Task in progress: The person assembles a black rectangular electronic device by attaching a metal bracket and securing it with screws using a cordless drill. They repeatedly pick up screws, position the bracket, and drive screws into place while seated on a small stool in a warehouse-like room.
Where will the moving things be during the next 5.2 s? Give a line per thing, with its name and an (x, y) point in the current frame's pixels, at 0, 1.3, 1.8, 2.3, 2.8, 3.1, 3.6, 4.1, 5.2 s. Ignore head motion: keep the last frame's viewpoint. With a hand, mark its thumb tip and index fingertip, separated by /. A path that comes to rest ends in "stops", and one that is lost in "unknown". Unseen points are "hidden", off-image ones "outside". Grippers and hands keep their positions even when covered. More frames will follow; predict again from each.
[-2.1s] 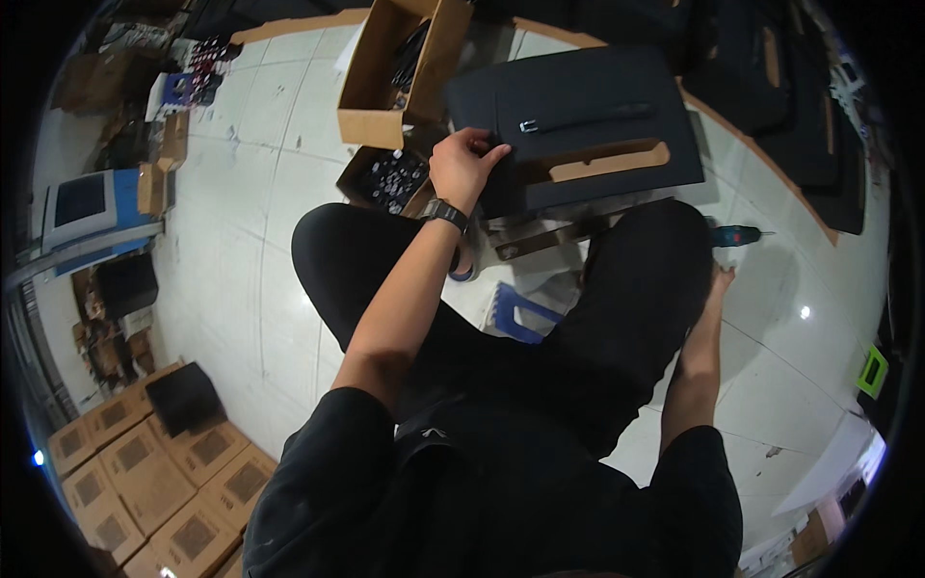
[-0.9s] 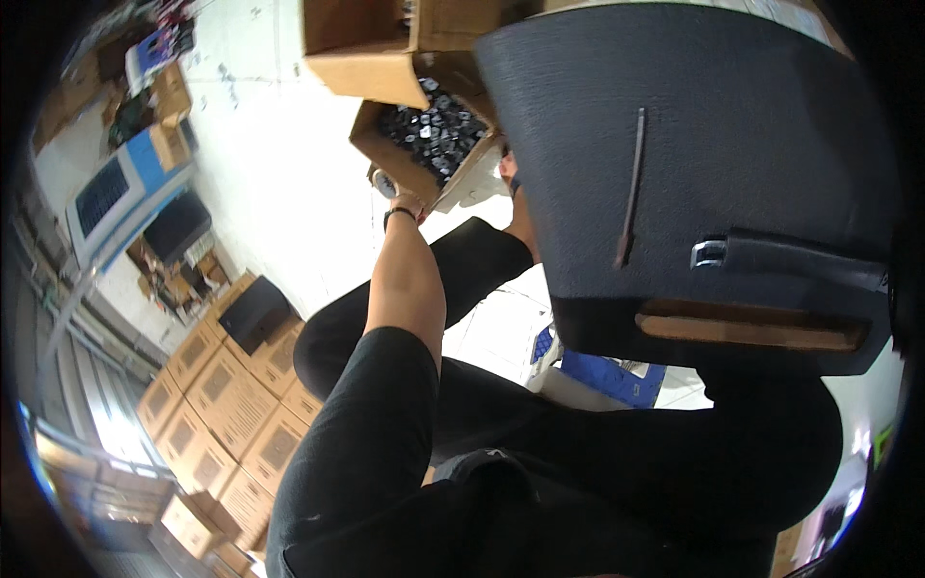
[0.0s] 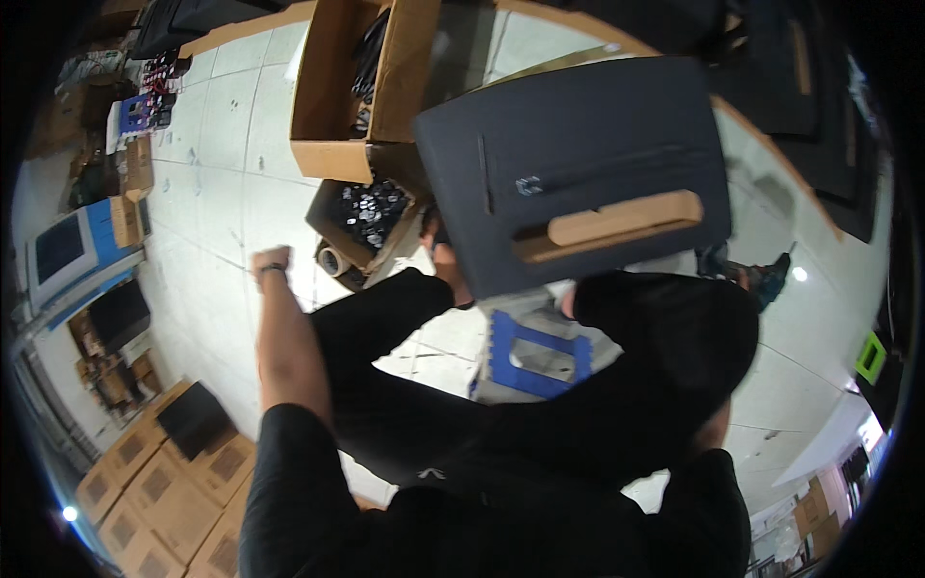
teal cordless drill: (760, 279) (606, 516) (645, 485) (651, 477) (774, 420) (824, 335) (830, 247) (813, 219) (799, 189)
black strap handle: (607, 166) (607, 166) (607, 166) (607, 166) (607, 166) (607, 166) (607, 150) (600, 155) (598, 146)
small brass screw: hidden (435, 332) (504, 279) (525, 213) (687, 133) (685, 113) (680, 151) hidden hidden
left hand: (290, 256)/(277, 260) (378, 470)/(395, 439) (483, 414)/(500, 393) (533, 295)/(553, 285) (682, 127)/(697, 136) (680, 111)/(685, 119) (671, 157)/(686, 135) (672, 161)/(683, 143) (679, 150)/(671, 115)
right hand: (748, 283)/(756, 277) (577, 511)/(570, 501) (612, 483)/(643, 475) (648, 463)/(669, 461) (750, 402)/(795, 358) (782, 340)/(793, 300) (797, 240)/(795, 239) (780, 219)/(784, 215) (761, 198)/(769, 209)

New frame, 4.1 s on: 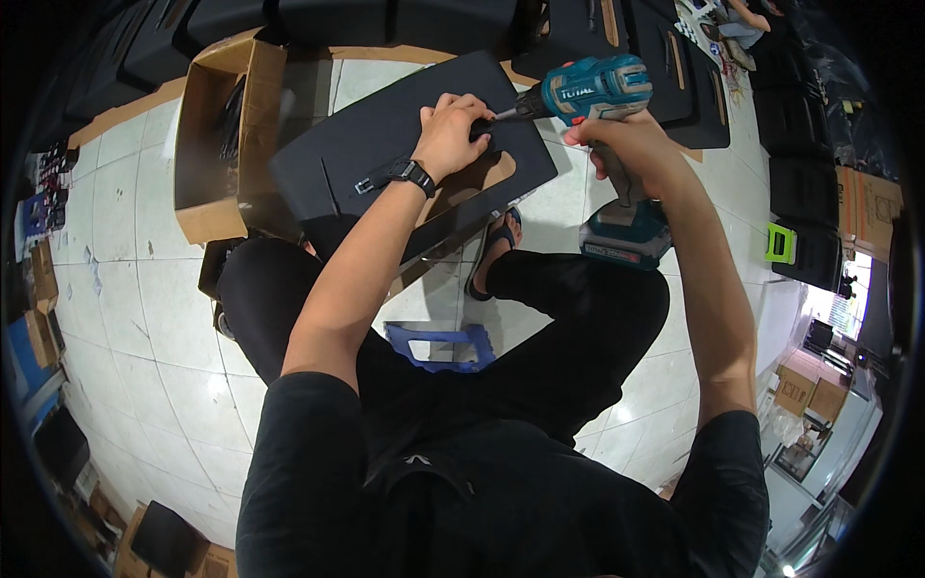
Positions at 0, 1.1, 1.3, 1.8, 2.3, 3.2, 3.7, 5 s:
teal cordless drill: (601, 118) (579, 105) (578, 103) (576, 107) (577, 110) (563, 108) (607, 106) (410, 72)
small brass screw: hidden hidden hidden hidden hidden hidden (434, 33) (242, 148)
left hand: (484, 138)/(490, 121) (489, 128)/(476, 103) (490, 127)/(477, 104) (491, 130)/(480, 111) (491, 132)/(479, 113) (491, 133)/(480, 117) (409, 172)/(408, 138) (367, 202)/(360, 187)
right hand: (570, 132)/(577, 130) (547, 123)/(558, 129) (547, 126)/(556, 128) (549, 126)/(565, 139) (553, 128)/(563, 136) (546, 140)/(550, 133) (571, 126)/(568, 101) (475, 120)/(486, 84)

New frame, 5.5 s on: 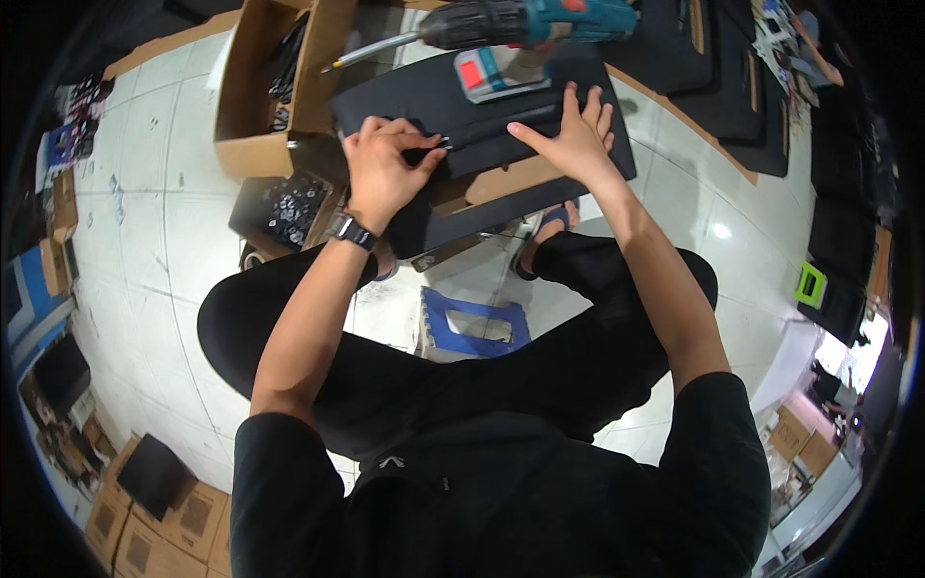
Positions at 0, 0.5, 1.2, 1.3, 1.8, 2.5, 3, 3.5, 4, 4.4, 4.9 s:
black strap handle: (500, 124) (505, 127) (540, 132) (534, 134) (532, 144) (504, 109) (498, 113) stops
small black metal end bracket: hidden hidden hidden hidden hidden (379, 126) (382, 118) (417, 123) (429, 136) stops
left hand: (437, 155)/(431, 142) (456, 150)/(448, 139) (232, 116)/(232, 114) (265, 101)/(267, 96) (288, 115)/(276, 107) (375, 142)/(389, 114) (369, 121)/(384, 110) (414, 142)/(415, 108) (420, 156)/(429, 121) (428, 159)/(421, 127) (430, 159)/(425, 132)
right hand: (510, 133)/(575, 87) (472, 120)/(558, 91) (487, 139)/(566, 97) (482, 145)/(566, 102) (479, 162)/(555, 107) (464, 125)/(510, 85) (459, 122)/(504, 81) (458, 125)/(517, 82) (459, 129)/(512, 87) (463, 131)/(514, 92) (469, 130)/(516, 90)

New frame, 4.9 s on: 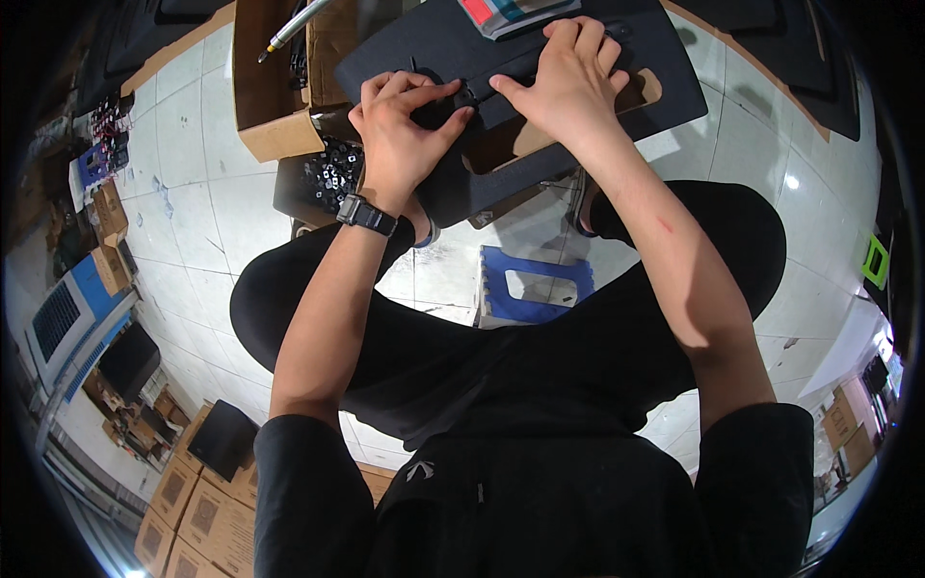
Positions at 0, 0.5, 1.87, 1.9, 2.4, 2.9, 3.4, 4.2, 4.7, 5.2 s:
black strap handle: (538, 64) (547, 57) (533, 69) (533, 67) (551, 49) (559, 54) (543, 48) (557, 48) (551, 46) (541, 39)
small black metal end bracket: (465, 95) (467, 91) (426, 117) (424, 115) (432, 94) hidden hidden hidden (432, 122) (432, 122)
left hand: (465, 117)/(454, 88) (470, 111)/(459, 83) (452, 123)/(437, 109) (452, 118)/(435, 106) (454, 96)/(448, 71) (468, 109)/(473, 87) (457, 94)/(455, 74) (514, 72)/(480, 53) (500, 64)/(484, 63) (449, 72)/(442, 64)
right hand: (506, 79)/(555, 28) (492, 102)/(477, 70) (512, 91)/(504, 67) (510, 93)/(503, 69) (621, 38)/(623, 19) (623, 35)/(623, 16) (618, 33)/(621, 21) (596, 37)/(593, 20) stops

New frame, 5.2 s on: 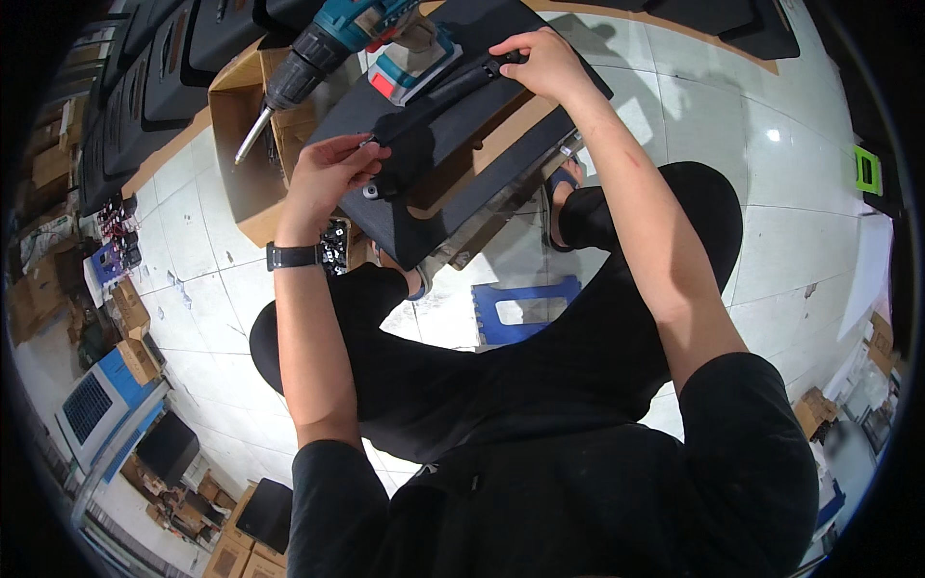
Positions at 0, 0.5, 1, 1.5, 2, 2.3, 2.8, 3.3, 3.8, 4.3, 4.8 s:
teal cordless drill: (364, 32) (364, 32) (364, 32) (364, 32) (364, 32) (364, 32) (388, 15) outside (632, 6) (604, 7) (600, 6)
black strap handle: (445, 91) (447, 94) (429, 94) (403, 121) (399, 129) (424, 117) (453, 100) (446, 105) stops
small brass screw: (236, 165) (236, 165) (236, 165) (236, 165) (236, 165) (236, 165) (262, 164) (310, 146) (431, 116) (422, 116) (418, 121)
left hand: (377, 144)/(375, 137) (375, 149)/(385, 132) (362, 115)/(391, 120) (317, 139)/(342, 129) (317, 149)/(338, 140) (380, 140)/(376, 130) (421, 140)/(409, 123) (394, 70)/(379, 55) (468, 93)/(453, 74) (467, 94)/(462, 81) (464, 93)/(461, 82)
right hand: (502, 71)/(491, 53) (510, 69)/(501, 50) (452, 102)/(444, 76) (460, 75)/(468, 64) (450, 86)/(455, 69) (454, 56)/(462, 35) (387, 58)/(385, 7) outside (622, 36)/(635, 9) (600, 34)/(623, 12) (600, 36)/(620, 16)

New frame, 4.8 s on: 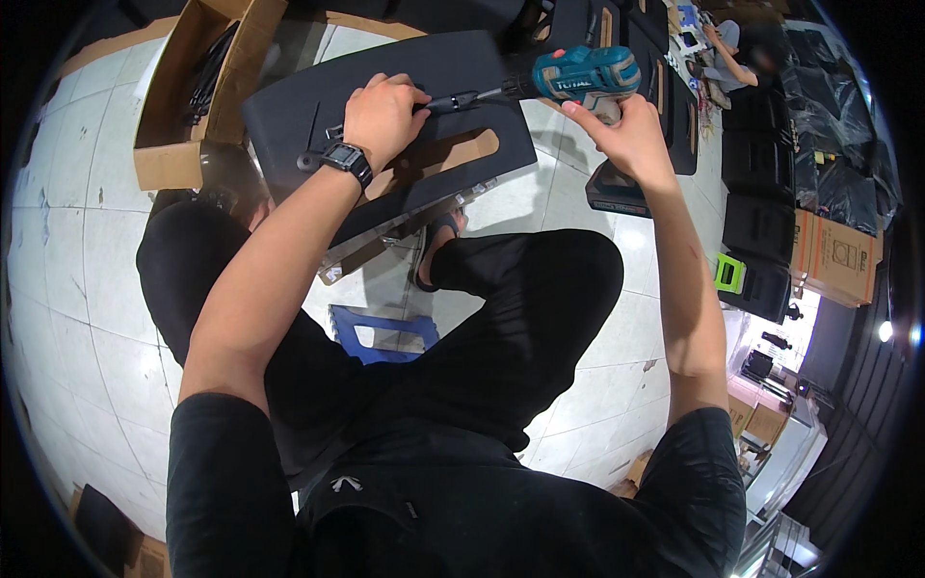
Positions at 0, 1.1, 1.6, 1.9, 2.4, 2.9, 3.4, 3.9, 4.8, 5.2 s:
left hand: (421, 112)/(422, 101) (418, 111)/(420, 98) (417, 107)/(418, 92) (419, 108)/(420, 91) (418, 110)/(417, 93) (419, 110)/(417, 92) (432, 109)/(434, 92) (427, 110)/(438, 90) (426, 93)/(421, 86) (424, 97)/(425, 86)
right hand: (567, 111)/(583, 104) (565, 112)/(577, 94) (561, 105)/(596, 123) (558, 101)/(595, 124) (561, 98)/(593, 120) (558, 96)/(589, 120) (560, 94)/(588, 117) (565, 95)/(584, 117) (568, 103)/(573, 118) (566, 98)/(593, 125)

